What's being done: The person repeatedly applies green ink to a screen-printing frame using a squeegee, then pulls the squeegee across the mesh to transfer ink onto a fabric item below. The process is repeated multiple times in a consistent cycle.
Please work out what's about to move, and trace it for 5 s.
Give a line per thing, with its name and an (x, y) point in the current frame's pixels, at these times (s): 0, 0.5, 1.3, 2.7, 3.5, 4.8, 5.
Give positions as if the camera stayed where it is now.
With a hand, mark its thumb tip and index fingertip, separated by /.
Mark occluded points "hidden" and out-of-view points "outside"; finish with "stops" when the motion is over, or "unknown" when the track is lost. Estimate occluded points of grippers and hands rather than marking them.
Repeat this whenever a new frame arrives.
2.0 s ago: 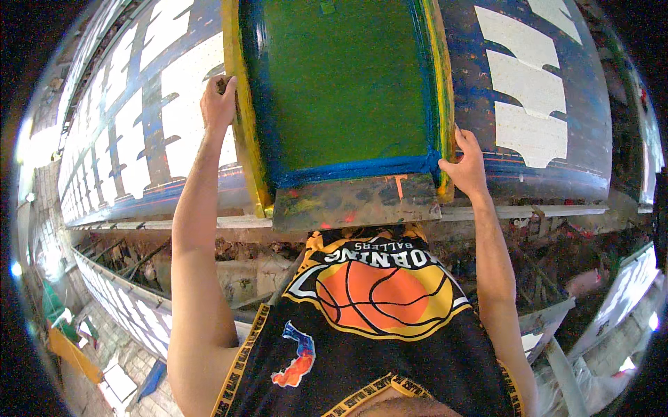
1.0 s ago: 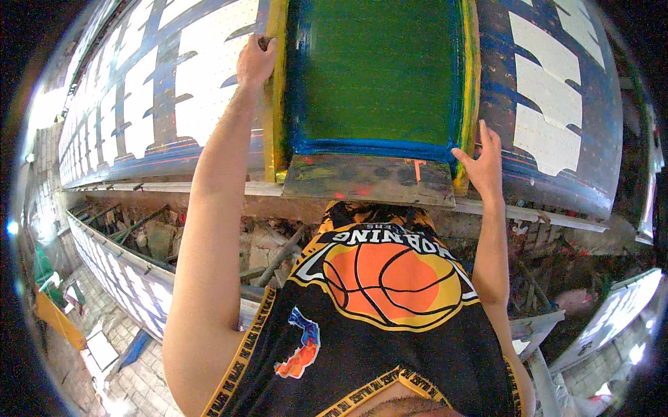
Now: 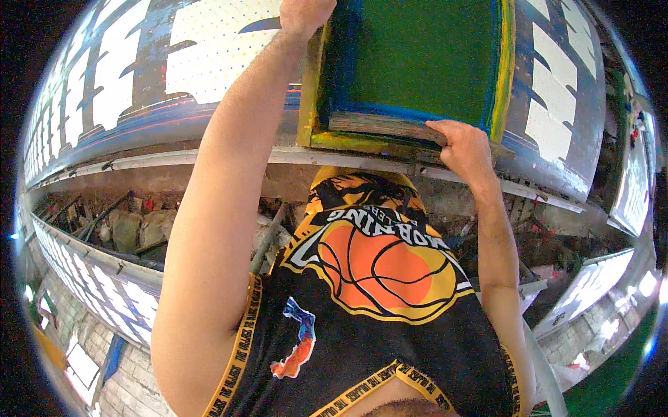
yellow screen-printing frame with green mesh: (415, 44) (419, 44) (413, 27) (413, 42) (404, 39) (521, 68) (546, 89)
paint-stained squeegee: (409, 131) (413, 138) outside (403, 117) (482, 175) stops
left hand: outside outside outside outside outside outside (487, 23)/(469, 13)
right hand: (449, 144)/(431, 123) (436, 148)/(425, 122) outside (441, 133)/(428, 112) (471, 145)/(476, 126) (551, 152)/(556, 140) (563, 164)/(568, 152)

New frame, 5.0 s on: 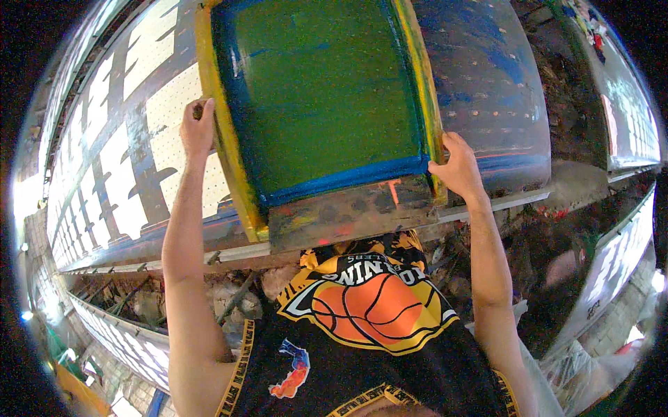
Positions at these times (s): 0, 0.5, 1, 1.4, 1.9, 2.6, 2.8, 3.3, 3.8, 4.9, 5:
yellow screen-printing frame with green mesh: (318, 92) (366, 94) (362, 107) (356, 104) (354, 111) (357, 106) (353, 102) (349, 95) (348, 93) (359, 103) (356, 104)
paint-stained squeegee: (352, 212) (352, 212) (352, 212) (384, 198) (400, 184) (385, 123) (369, 68) (345, 19) (340, 1) (367, 137) (379, 152)
left hand: (209, 100)/(201, 103) (250, 93)/(236, 97) (256, 93)/(243, 96) (244, 91)/(244, 94) (253, 86)/(252, 93) (259, 89)/(255, 92) (254, 91)/(253, 96) (248, 96)/(248, 101) (247, 97)/(248, 103) (254, 92)/(249, 93) (254, 90)/(250, 92)
right hand: (432, 160)/(441, 136) (458, 166)/(466, 141) (431, 202)/(430, 175) (399, 219)/(379, 202) (410, 199)/(392, 181) (388, 136)/(375, 119) (369, 73)/(358, 64) (353, 16)/(349, 12) outside (363, 143)/(360, 138) (379, 163)/(368, 153)

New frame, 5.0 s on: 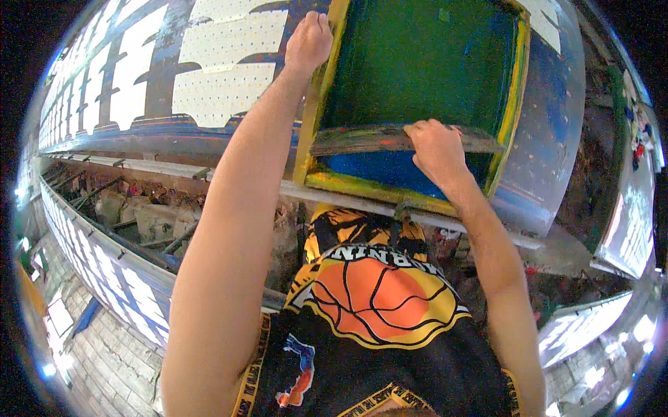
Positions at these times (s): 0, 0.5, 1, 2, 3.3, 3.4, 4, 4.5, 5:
yellow screen-printing frame with green mesh: (417, 83) (420, 81) (424, 76) (422, 76) (419, 93) (418, 93) (415, 82) (436, 80) (442, 91)
paint-stained squeegee: (407, 138) (406, 157) (434, 78) (455, 12) (403, 179) (403, 186) (409, 202) stops
left hand: (326, 21)/(319, 21) (325, 16)/(319, 21) (320, 21)/(317, 29) (317, 25)/(315, 32) (340, 25)/(321, 19) (338, 24)/(319, 18) (329, 26)/(314, 24) (333, 31)/(318, 29) (330, 30)/(305, 30)
right hand: (418, 147)/(411, 133) (421, 172)/(415, 152) (452, 90)/(447, 81) (459, 20)/(462, 20) (420, 193)/(413, 174) (415, 197)/(409, 179) (489, 195)/(498, 185) (491, 184)/(500, 177) (512, 177)/(520, 171)

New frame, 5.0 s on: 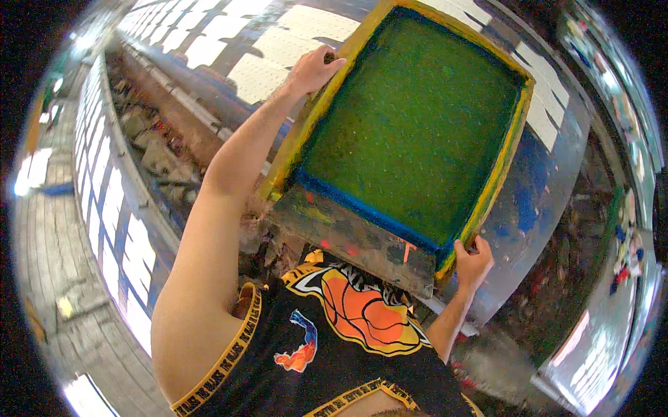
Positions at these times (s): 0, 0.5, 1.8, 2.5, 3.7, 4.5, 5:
yellow screen-printing frame with green mesh: (409, 133) (304, 173) (252, 347) (277, 363) (254, 339) (247, 334) (257, 346)
paint-stained squeegee: (353, 236) (353, 236) (353, 236) (353, 236) (291, 298) (255, 314) (218, 372)
left hand: (345, 61)/(333, 58) (215, 182)/(207, 181) (274, 403)/(278, 406) (311, 414)/(316, 416) (278, 395)/(282, 398) (276, 390)/(282, 386) (292, 397)/(298, 392)
right hand: (460, 241)/(470, 238) (437, 203)/(439, 190) (223, 272)/(211, 271) (250, 310)/(235, 307) (271, 308)/(273, 320) (247, 314)/(247, 323) (218, 366)/(213, 364)

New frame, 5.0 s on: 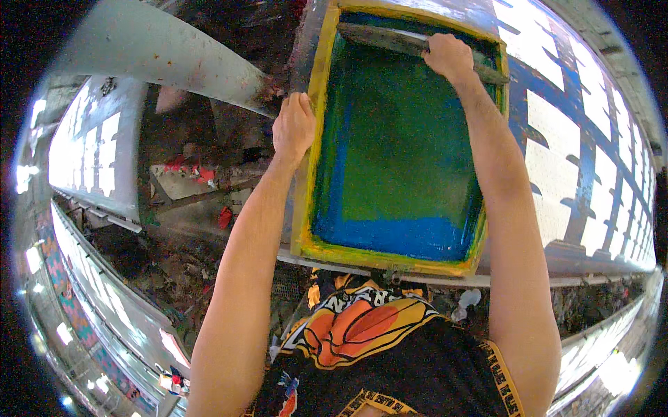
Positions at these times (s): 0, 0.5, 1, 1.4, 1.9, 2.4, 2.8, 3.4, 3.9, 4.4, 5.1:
yellow screen-printing frame with green mesh: (401, 138) (397, 141) (397, 145) (400, 145) (401, 147) (394, 139) (387, 137) (407, 139) (520, 167) (537, 181) (521, 180)
paint-stained squeegee: (423, 46) (416, 50) (417, 41) (406, 148) (389, 236) (391, 261) (397, 266) (397, 266) (397, 266) (397, 266) (508, 265)
left hand: (304, 95)/(301, 99) (296, 98)/(294, 104) (298, 97)/(295, 103) (304, 90)/(301, 95) (320, 92)/(308, 89) (304, 91)/(291, 87) (294, 93)/(282, 91) (288, 91)/(278, 89) (439, 95)/(417, 85) (479, 123)/(461, 113) (485, 127)/(467, 119)
right hand: (427, 54)/(433, 49) (423, 56)/(425, 48) (423, 48)/(432, 41) (423, 149)/(422, 143) (414, 243)/(405, 226) (394, 270)/(389, 250) (465, 229)/(480, 213) (472, 233)/(486, 219) (546, 239)/(552, 227) (556, 243)/(562, 231) (530, 287)/(530, 275)

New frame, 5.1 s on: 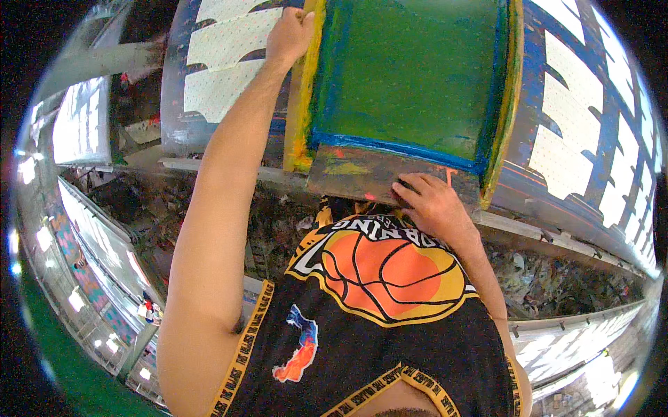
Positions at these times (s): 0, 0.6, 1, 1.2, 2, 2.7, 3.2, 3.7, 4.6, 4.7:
paint-stained squeegee: (394, 177) (389, 166) (397, 149) (416, 83) outside (417, 57) (394, 152) (392, 183) (401, 181) (401, 181)
left hand: (313, 13)/(299, 14) (326, 10)/(313, 10) (331, 10)/(318, 10) (322, 6)/(316, 11) (301, 11)/(298, 20) (308, 7)/(303, 15) (318, 5)/(310, 12) (314, 11)/(299, 9) (298, 18)/(282, 17) (295, 18)/(281, 18)
right hand: (410, 206)/(399, 184) (440, 184)/(425, 161) (431, 165)/(422, 140) (443, 101)/(436, 79) outside (433, 64)/(432, 56) (423, 164)/(411, 143) (403, 197)/(398, 174) (477, 176)/(492, 160) (480, 179)/(494, 163)

